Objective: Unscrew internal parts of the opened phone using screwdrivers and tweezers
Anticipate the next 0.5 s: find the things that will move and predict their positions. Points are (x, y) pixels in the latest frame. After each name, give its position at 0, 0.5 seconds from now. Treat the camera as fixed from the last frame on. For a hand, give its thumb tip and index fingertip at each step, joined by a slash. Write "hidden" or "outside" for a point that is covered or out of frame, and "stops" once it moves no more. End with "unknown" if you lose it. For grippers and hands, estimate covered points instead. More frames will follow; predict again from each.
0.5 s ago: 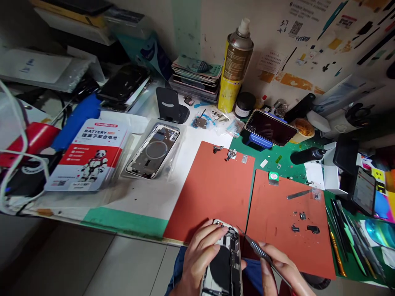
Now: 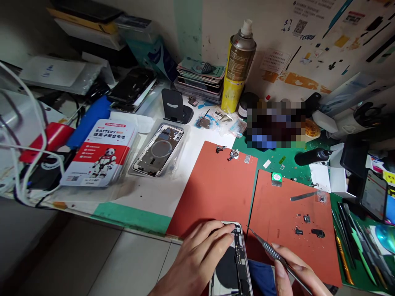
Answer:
left hand: (218, 248)/(234, 237) (223, 255)/(236, 246)

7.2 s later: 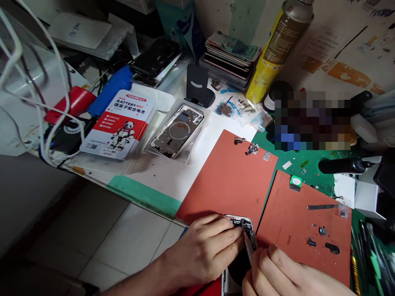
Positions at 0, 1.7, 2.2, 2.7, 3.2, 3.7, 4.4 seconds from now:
opened white phone: (238, 265) (238, 265) (239, 266) (242, 206) (241, 201) (244, 203) (244, 203)
silver precision screwdriver with red cap: (250, 251) (251, 252) (300, 279) outside outside outside outside
left hand: (238, 247)/(245, 243) (237, 247)/(246, 244) (231, 246)/(245, 239) (231, 205)/(250, 195) (227, 203)/(243, 188) outside/(345, 287) (303, 275)/(329, 264)
right hand: (263, 279)/(251, 271) (275, 278)/(253, 270) unknown

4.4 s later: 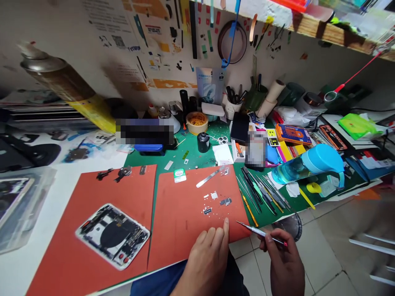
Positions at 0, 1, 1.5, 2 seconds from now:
opened white phone: (113, 236) (113, 236) (113, 249) (110, 238)
silver precision screwdriver with red cap: (264, 234) hidden hidden (162, 280)
left hand: (214, 247)/(226, 222) (41, 274)/(94, 231) (89, 255)/(124, 226) (78, 285)/(98, 232)

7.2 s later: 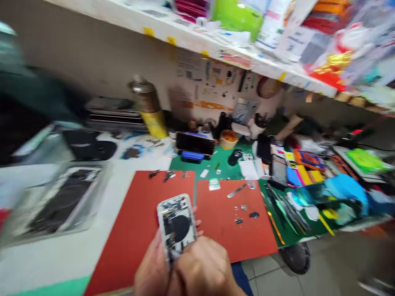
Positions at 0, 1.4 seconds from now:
left hand: (177, 226)/(184, 214) (160, 224)/(186, 208)
right hand: (180, 274)/(177, 284) (195, 258)/(206, 255)

